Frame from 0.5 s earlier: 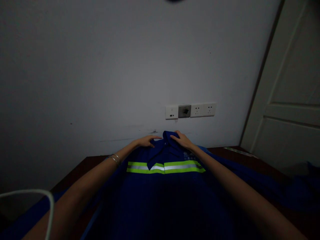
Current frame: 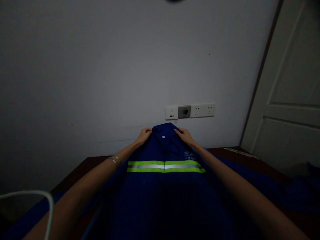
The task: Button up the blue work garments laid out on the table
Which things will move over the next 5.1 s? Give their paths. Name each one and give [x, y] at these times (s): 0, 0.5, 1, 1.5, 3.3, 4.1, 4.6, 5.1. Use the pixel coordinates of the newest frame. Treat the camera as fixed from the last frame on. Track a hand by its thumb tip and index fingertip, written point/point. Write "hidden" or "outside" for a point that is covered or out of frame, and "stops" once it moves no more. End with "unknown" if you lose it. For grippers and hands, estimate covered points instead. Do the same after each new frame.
left hand: [153, 131]/[154, 133] [155, 135]/[154, 137] [140, 149]/[140, 146] [115, 169]/[113, 172] [83, 167]/[84, 164] [162, 143]/[159, 141] [161, 146]/[160, 140] [151, 146]/[150, 140]
right hand: [174, 130]/[175, 135] [172, 132]/[174, 131] [204, 151]/[205, 152] [226, 157]/[225, 157] [225, 155]/[223, 152] [171, 147]/[173, 147] [167, 145]/[166, 142] [172, 142]/[169, 139]

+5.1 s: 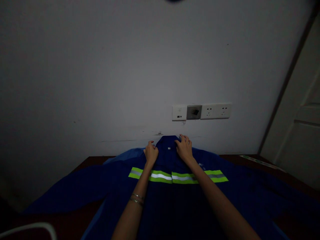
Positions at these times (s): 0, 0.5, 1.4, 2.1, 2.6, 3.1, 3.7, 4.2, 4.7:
left hand: [155, 148]/[154, 142] [156, 149]/[154, 144] [168, 147]/[169, 146] [170, 145]/[173, 149] [170, 146]/[171, 149] [170, 146]/[170, 149] [169, 145]/[170, 149] [160, 159]/[160, 160] [164, 161]/[161, 164]
right hand: [179, 146]/[176, 142] [174, 143]/[172, 139] [175, 142]/[172, 140] [176, 148]/[172, 145] [176, 148]/[172, 148] [173, 148]/[171, 146] [172, 149]/[170, 146] [175, 144]/[174, 144] [175, 144]/[173, 144]

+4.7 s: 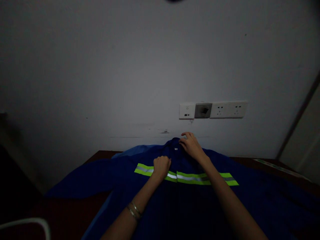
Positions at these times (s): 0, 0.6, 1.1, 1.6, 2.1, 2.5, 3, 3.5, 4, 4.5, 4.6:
left hand: [170, 159]/[167, 162] [165, 159]/[163, 160] [155, 160]/[151, 163] [155, 166]/[154, 169] [167, 149]/[163, 147] [175, 142]/[176, 142] [174, 138]/[175, 138] [175, 138]/[175, 138] [175, 139]/[177, 139] stops
right hand: [181, 143]/[179, 142] [182, 142]/[181, 141] [185, 141]/[183, 141] [187, 139]/[184, 139] [184, 140]/[180, 140] [184, 143]/[182, 141] [184, 142]/[189, 140] [194, 142]/[195, 143] [197, 142]/[199, 144] [186, 143]/[185, 141] [186, 142]/[185, 141]

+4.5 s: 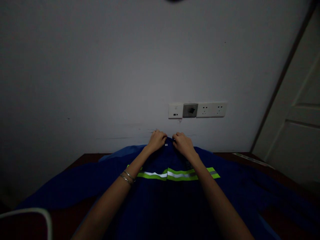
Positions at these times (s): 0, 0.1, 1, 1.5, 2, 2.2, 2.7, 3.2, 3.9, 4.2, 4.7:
left hand: [166, 138]/[167, 137] [166, 138]/[167, 137] [184, 165]/[184, 164] [170, 155]/[172, 153] [149, 153]/[160, 151] [150, 154]/[160, 154] [147, 142]/[149, 143] [152, 139]/[155, 136] [154, 134]/[155, 134] [154, 133]/[157, 131] [156, 143]/[157, 143]
right hand: [174, 141]/[173, 140] [174, 141]/[173, 140] [179, 136]/[178, 136] [176, 137]/[174, 136] [176, 149]/[173, 136] [177, 149]/[172, 140] [187, 141]/[183, 136] [182, 138]/[181, 139] [181, 134]/[180, 134] [176, 135]/[176, 133] [176, 138]/[176, 138]

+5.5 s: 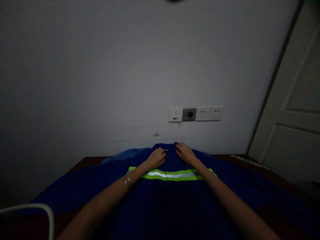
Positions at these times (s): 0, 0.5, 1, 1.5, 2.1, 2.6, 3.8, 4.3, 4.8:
left hand: [164, 159]/[165, 157] [165, 166]/[169, 164] [162, 167]/[165, 167] [156, 169]/[162, 167] [163, 173]/[165, 173] [162, 174]/[164, 173] [153, 147]/[154, 148] [155, 144]/[156, 141] unknown
right hand: [177, 150]/[176, 149] [177, 168]/[171, 168] [178, 167]/[175, 167] [181, 170]/[176, 168] [176, 173]/[171, 173] [177, 179]/[171, 171] [181, 145]/[177, 145] [181, 141]/[178, 138] [179, 143]/[182, 145]

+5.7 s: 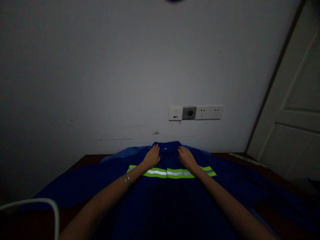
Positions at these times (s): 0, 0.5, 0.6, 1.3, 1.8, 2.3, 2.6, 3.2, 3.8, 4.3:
left hand: [160, 157]/[160, 148] [161, 161]/[159, 150] [161, 161]/[159, 150] [167, 172]/[169, 161] [165, 179]/[167, 168] [165, 178]/[167, 168] [164, 179]/[168, 168] [165, 178]/[167, 167] [164, 178]/[168, 170] [164, 178]/[168, 170]
right hand: [180, 154]/[177, 151] [175, 157]/[176, 149] [175, 157]/[177, 149] [170, 175]/[169, 165] [171, 180]/[170, 169] stops

